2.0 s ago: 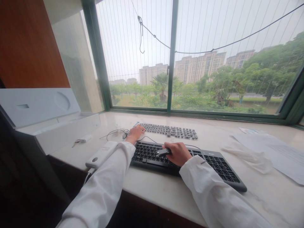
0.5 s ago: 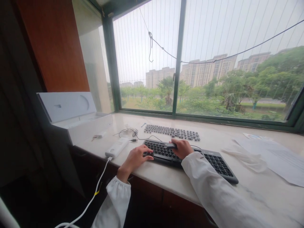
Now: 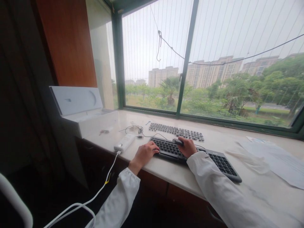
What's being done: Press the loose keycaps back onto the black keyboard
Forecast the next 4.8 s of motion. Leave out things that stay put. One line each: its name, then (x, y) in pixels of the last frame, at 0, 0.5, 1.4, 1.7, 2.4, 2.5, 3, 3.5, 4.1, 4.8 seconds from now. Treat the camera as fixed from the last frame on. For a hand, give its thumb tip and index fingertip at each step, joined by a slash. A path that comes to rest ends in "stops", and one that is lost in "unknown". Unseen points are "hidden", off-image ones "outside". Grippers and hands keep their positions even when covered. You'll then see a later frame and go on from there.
dark gray handheld prying tool: (178, 142) (173, 135) (166, 135) (167, 135) (165, 135) (165, 135) (165, 134) (161, 137) (163, 138) (165, 151)
left hand: (159, 151)/(159, 151) (158, 151)/(158, 151) (158, 151)/(158, 151) (158, 151)/(158, 151) (157, 151)/(158, 151) (157, 151)/(158, 150) (157, 150)/(158, 150) (154, 151)/(157, 150) (156, 151)/(157, 150) (154, 148)/(155, 146)
right hand: (176, 141)/(178, 145) (165, 132)/(167, 139) (160, 134)/(160, 140) (161, 134)/(160, 141) unknown

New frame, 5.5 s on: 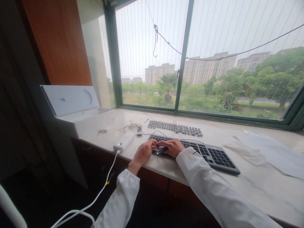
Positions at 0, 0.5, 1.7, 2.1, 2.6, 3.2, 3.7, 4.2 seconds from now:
dark gray handheld prying tool: (161, 150) (162, 149) (162, 147) (163, 146) (161, 147) (161, 146) (161, 146) (165, 141)
small black keycap: hidden (156, 147) (156, 147) (155, 123) hidden hidden hidden hidden
left hand: (155, 147)/(158, 144) (157, 147)/(158, 144) (156, 145)/(157, 144) (156, 124)/(156, 123) (158, 125)/(158, 125) stops
right hand: (161, 148)/(158, 145) (166, 148)/(160, 144) (167, 148)/(161, 145) (168, 148)/(163, 144) (167, 147)/(163, 145) (167, 147)/(162, 145) (167, 147)/(162, 144) (169, 143)/(165, 139)

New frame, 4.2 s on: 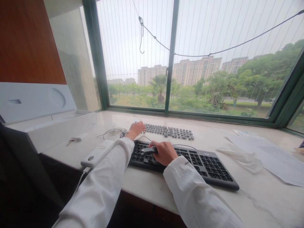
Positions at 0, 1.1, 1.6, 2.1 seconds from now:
dark gray handheld prying tool: (150, 150) (187, 132) (184, 143) (174, 143)
left hand: (144, 130)/(144, 130) (159, 166)/(159, 163) (159, 167)/(157, 164) (158, 166)/(157, 163)
right hand: (155, 152)/(150, 148) (178, 128)/(179, 137) (173, 138)/(175, 150) (165, 139)/(166, 149)

